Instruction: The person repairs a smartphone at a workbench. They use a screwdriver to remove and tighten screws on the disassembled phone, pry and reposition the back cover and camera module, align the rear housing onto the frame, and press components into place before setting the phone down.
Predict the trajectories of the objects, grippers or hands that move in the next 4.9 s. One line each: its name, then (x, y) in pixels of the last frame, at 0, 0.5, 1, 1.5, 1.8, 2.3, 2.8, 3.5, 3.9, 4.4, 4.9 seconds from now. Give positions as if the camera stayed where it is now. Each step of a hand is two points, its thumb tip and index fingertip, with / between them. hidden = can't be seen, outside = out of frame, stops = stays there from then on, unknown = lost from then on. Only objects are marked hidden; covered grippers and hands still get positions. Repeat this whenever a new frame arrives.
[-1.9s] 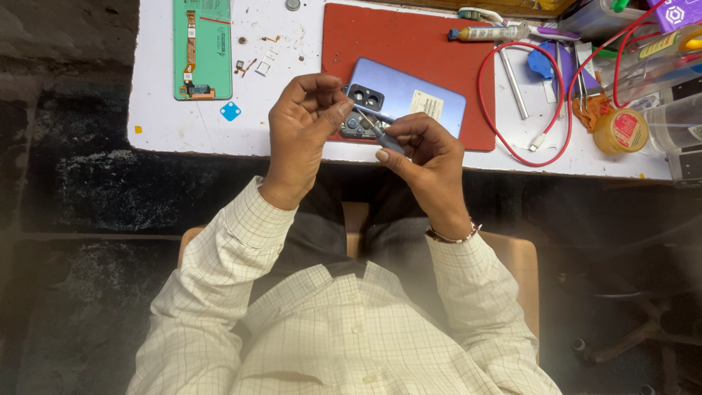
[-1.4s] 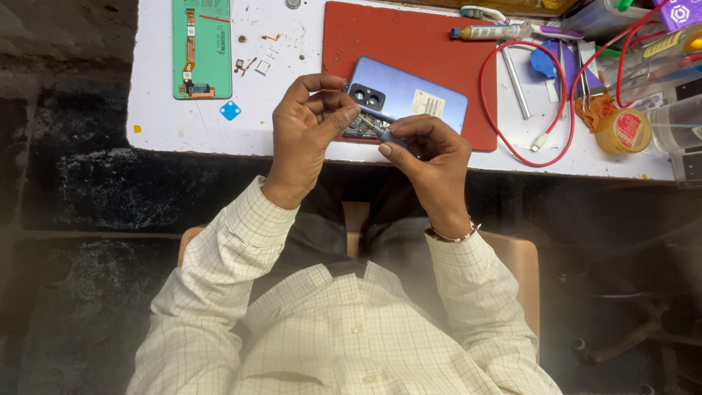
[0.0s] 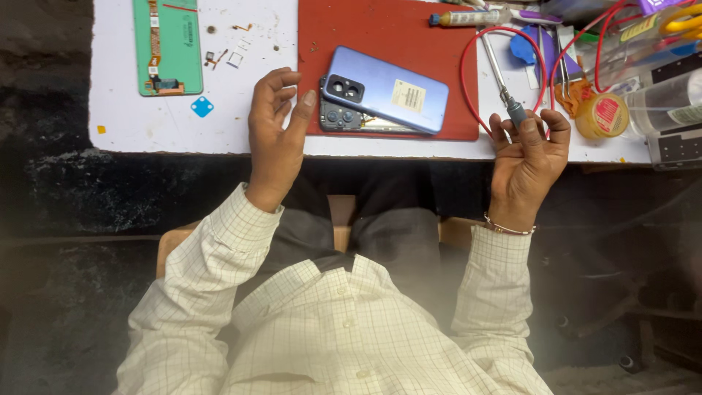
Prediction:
grey precision screwdriver: (517, 114) (506, 134) (498, 132) (492, 148) (499, 143) (412, 138) (399, 132) (387, 120) (370, 121) (376, 112) (367, 110)
left hand: (311, 98)/(297, 77) (294, 103)/(298, 90) (275, 95)/(294, 82) (255, 113)/(282, 100) (297, 129)/(282, 101) (325, 155)/(306, 132) (330, 155)/(311, 133) (330, 155)/(313, 132) (335, 159)/(313, 132) outside (385, 122)/(326, 39)
right hand: (529, 122)/(549, 115) (518, 139)/(537, 129) (516, 135)/(529, 120) (512, 150)/(522, 132) (511, 144)/(534, 128) (403, 148)/(421, 102) (388, 143)/(391, 97) (372, 131)/(373, 102) (364, 131)/(350, 103) (361, 128)/(361, 91) (348, 120)/(344, 68)

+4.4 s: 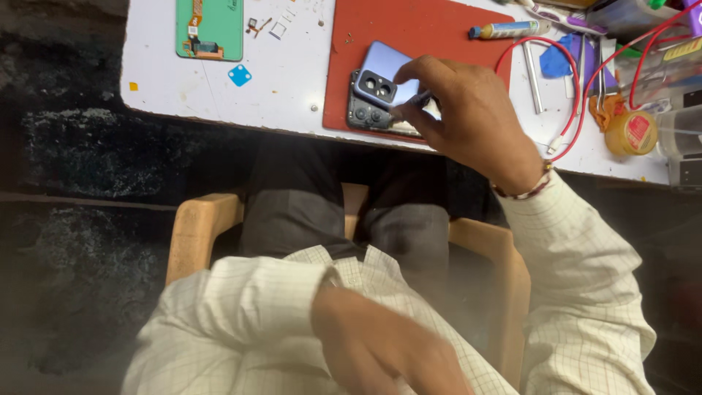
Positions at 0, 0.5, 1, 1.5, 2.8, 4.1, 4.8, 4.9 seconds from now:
grey precision screwdriver: (412, 102) (408, 98) (402, 105) (407, 103) (477, 72) (450, 75) stops
left hand: outside (414, 114)/(372, 20) (390, 127)/(359, 15) (329, 37)/(322, 29) outside (383, 54)/(356, 32) stops
right hand: (395, 116)/(400, 79) (389, 106)/(389, 52) (374, 114)/(378, 54) (405, 113)/(388, 68) (468, 75)/(504, 49) (447, 84)/(477, 64) stops

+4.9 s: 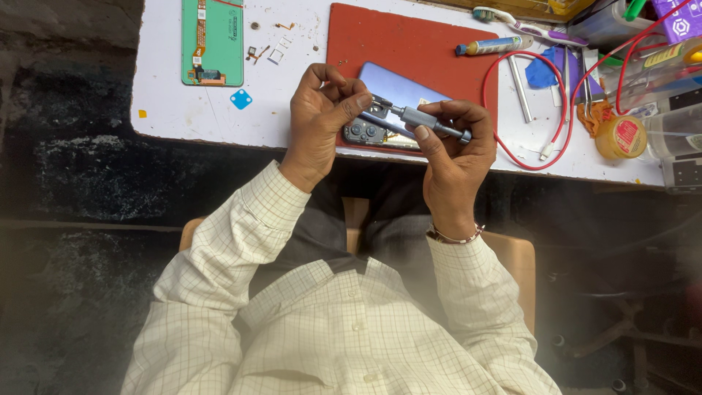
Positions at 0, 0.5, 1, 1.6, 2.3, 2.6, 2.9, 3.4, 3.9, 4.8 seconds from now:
grey precision screwdriver: (423, 120) (422, 119) (422, 120) (446, 116) (479, 111) (468, 108) (423, 102) (407, 108) (400, 106) (412, 118)
light blue phone back cover: (410, 105) (410, 105) (410, 105) (405, 102) (394, 123) (392, 140) (394, 166) (401, 178) (401, 178) (418, 185)
left hand: (366, 99)/(341, 82) (365, 99)/(341, 82) (366, 101)/(345, 84) (376, 117)/(364, 45) (357, 117)/(355, 71) (344, 140)/(339, 113) (346, 171)/(344, 149) (347, 182)/(349, 166) (349, 181)/(354, 163) (371, 184)/(372, 171)
right hand: (418, 129)/(447, 107) (420, 125)/(443, 106) (424, 126)/(444, 109) (450, 120)/(473, 104) (484, 115)/(509, 102) (463, 109)/(491, 92) (415, 110)/(424, 83) (399, 116)/(402, 90) (393, 121)/(396, 92) (398, 129)/(398, 93)

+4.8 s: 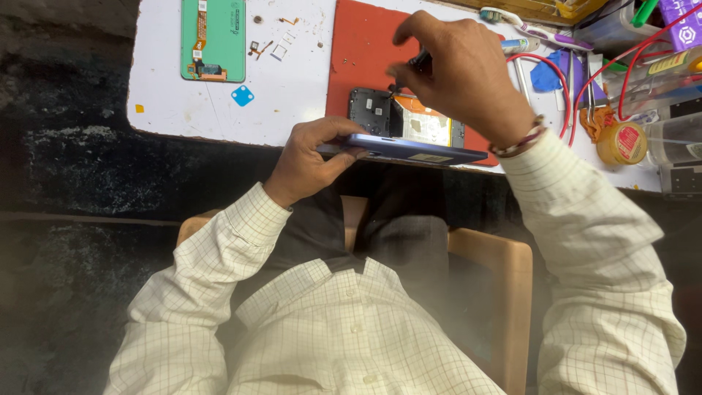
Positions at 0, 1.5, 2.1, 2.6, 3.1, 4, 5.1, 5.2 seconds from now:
grey precision screwdriver: (411, 68) (409, 65) (409, 61) (420, 46) (446, 31) outside outside outside
light blue phone back cover: (416, 150) (415, 148) (422, 142) (430, 129) (441, 107) outside outside outside
left hand: (361, 151)/(363, 135) (358, 149)/(360, 132) (363, 145)/(366, 128) (371, 136)/(373, 119) (381, 116)/(384, 97) outside outside outside
right hand: (395, 83)/(395, 34) (396, 74)/(396, 36) (400, 82)/(392, 21) (408, 71)/(398, 12) (438, 41)/(438, 9) outside outside outside

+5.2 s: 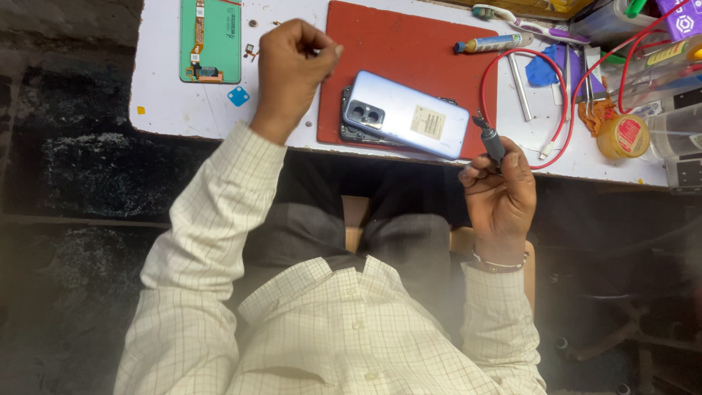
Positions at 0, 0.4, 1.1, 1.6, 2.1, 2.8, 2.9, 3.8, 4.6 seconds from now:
grey precision screwdriver: (493, 144) (442, 90) (412, 87) (412, 84) (407, 79) (407, 51) (398, 43) (379, 31) outside
left hand: (338, 47)/(328, 49) (358, 33)/(342, 22) (366, 72)/(352, 52) (363, 72)/(349, 54) (360, 71)/(346, 54) (333, 14)/(333, 32) (332, 11)/(332, 30) outside/(334, 19) (370, 59)/outside
right hand: (517, 155)/(503, 138) (468, 99)/(462, 81) (427, 95)/(423, 82) (426, 92)/(426, 75) (419, 94)/(420, 76) (404, 68)/(402, 20) (394, 61)/(391, 11) (364, 52)/(362, 5) outside

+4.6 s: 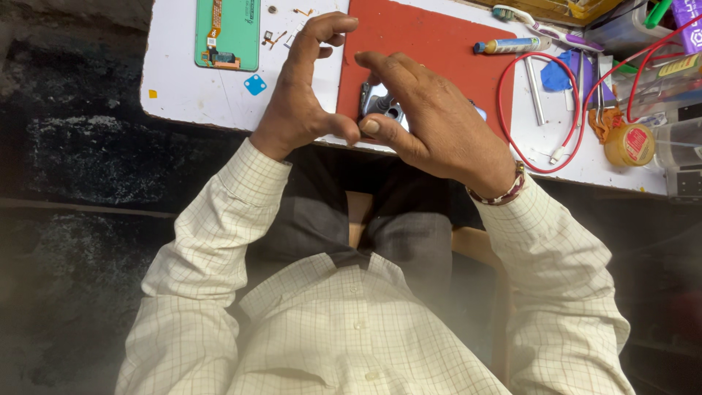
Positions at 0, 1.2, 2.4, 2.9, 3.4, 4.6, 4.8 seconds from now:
grey precision screwdriver: (389, 110) (434, 104) (542, 141) (537, 113) (487, 83) (472, 52) (464, 48)
left hand: (359, 149)/(342, 40) (399, 120)/(407, 18) (400, 45)/(391, 48) (390, 46)/(381, 48) (418, 68)/(405, 61) (411, 92)/(401, 85) (412, 92)/(399, 84)
right hand: (361, 131)/(364, 65) (419, 117)/(414, 80) (546, 137)/(560, 129) (546, 111)/(563, 102) (492, 84)/(512, 71) (460, 62)/(481, 19) (448, 58)/(461, 15)

